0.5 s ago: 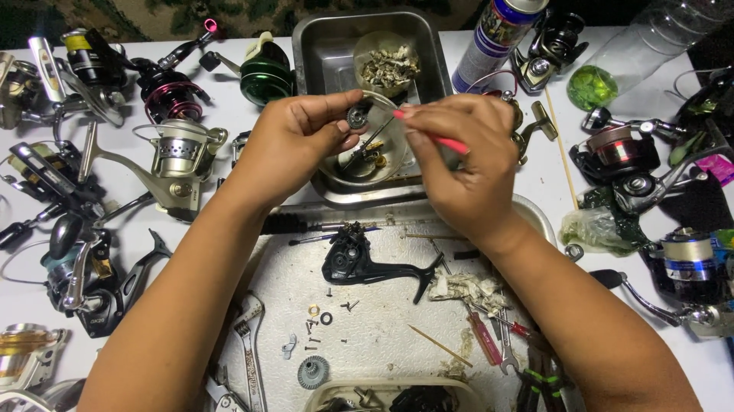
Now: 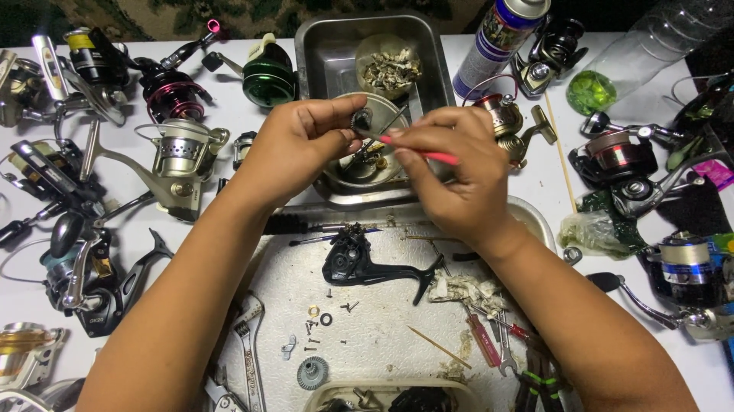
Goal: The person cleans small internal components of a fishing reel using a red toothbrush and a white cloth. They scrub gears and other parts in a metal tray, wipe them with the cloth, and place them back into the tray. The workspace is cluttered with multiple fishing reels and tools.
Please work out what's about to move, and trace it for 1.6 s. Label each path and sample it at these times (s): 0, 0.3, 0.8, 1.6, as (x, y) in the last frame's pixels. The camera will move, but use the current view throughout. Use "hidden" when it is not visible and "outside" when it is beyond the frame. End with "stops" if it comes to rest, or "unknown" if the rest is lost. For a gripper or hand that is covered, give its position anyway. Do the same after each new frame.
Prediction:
red toothbrush: (420, 151) (420, 150) (436, 135) (420, 146)

